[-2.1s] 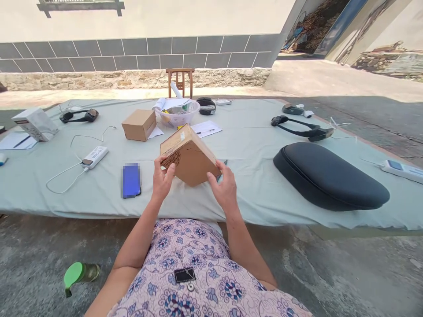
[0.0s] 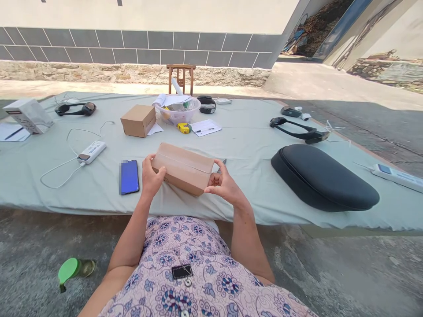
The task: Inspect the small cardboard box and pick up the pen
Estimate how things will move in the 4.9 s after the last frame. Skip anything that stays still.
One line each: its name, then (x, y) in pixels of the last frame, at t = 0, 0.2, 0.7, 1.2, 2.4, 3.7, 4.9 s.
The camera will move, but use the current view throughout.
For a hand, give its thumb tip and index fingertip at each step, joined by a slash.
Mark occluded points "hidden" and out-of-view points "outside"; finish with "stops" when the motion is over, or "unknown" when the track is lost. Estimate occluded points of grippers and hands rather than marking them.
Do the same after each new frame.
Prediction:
small brown cardboard box with black scribbles: (183, 168) (183, 170) (189, 175) (189, 182) (187, 180) (181, 169) (185, 164)
left hand: (162, 168)/(155, 156) (159, 164)/(154, 159) (157, 163)/(155, 168) (160, 161)/(161, 168) (161, 165)/(158, 166) (160, 155)/(159, 152) (182, 148)/(167, 147)
right hand: (202, 188)/(211, 160) (208, 179)/(214, 167) (221, 169)/(220, 169) (219, 169)/(222, 178) (214, 171)/(217, 176) (203, 158)/(205, 152) (186, 149)/(200, 151)

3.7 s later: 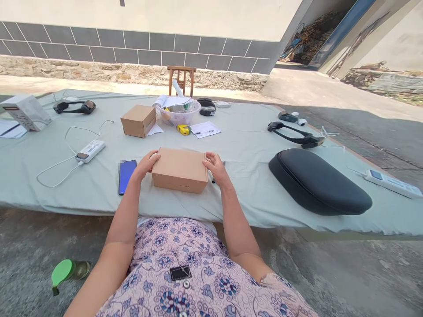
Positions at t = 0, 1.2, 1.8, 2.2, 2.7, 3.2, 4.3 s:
small brown cardboard box with black scribbles: (180, 170) (184, 165) (186, 166) (185, 159) (188, 159) (186, 159) (182, 163)
left hand: (160, 155)/(159, 152) (182, 149)/(167, 147) (172, 157)/(164, 149) (184, 167)/(181, 156) (174, 162)/(176, 157) (185, 177)/(171, 159) (160, 182)/(158, 158)
right hand: (202, 160)/(205, 154) (187, 150)/(200, 153) (205, 168)/(201, 167) (186, 171)/(188, 167) (204, 167)/(204, 166) (188, 176)/(185, 173) (211, 164)/(210, 162)

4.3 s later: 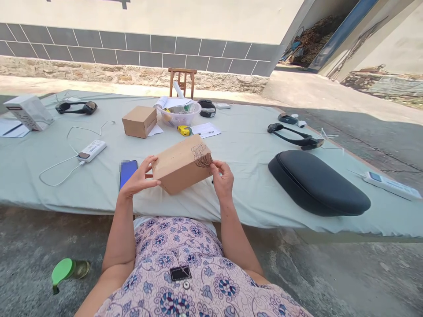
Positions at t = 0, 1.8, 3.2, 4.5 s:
small brown cardboard box with black scribbles: (183, 164) (185, 156) (189, 155) (188, 154)
right hand: (212, 165)/(210, 163) (199, 175)/(202, 163) (198, 154)/(196, 148) (195, 155)/(198, 159)

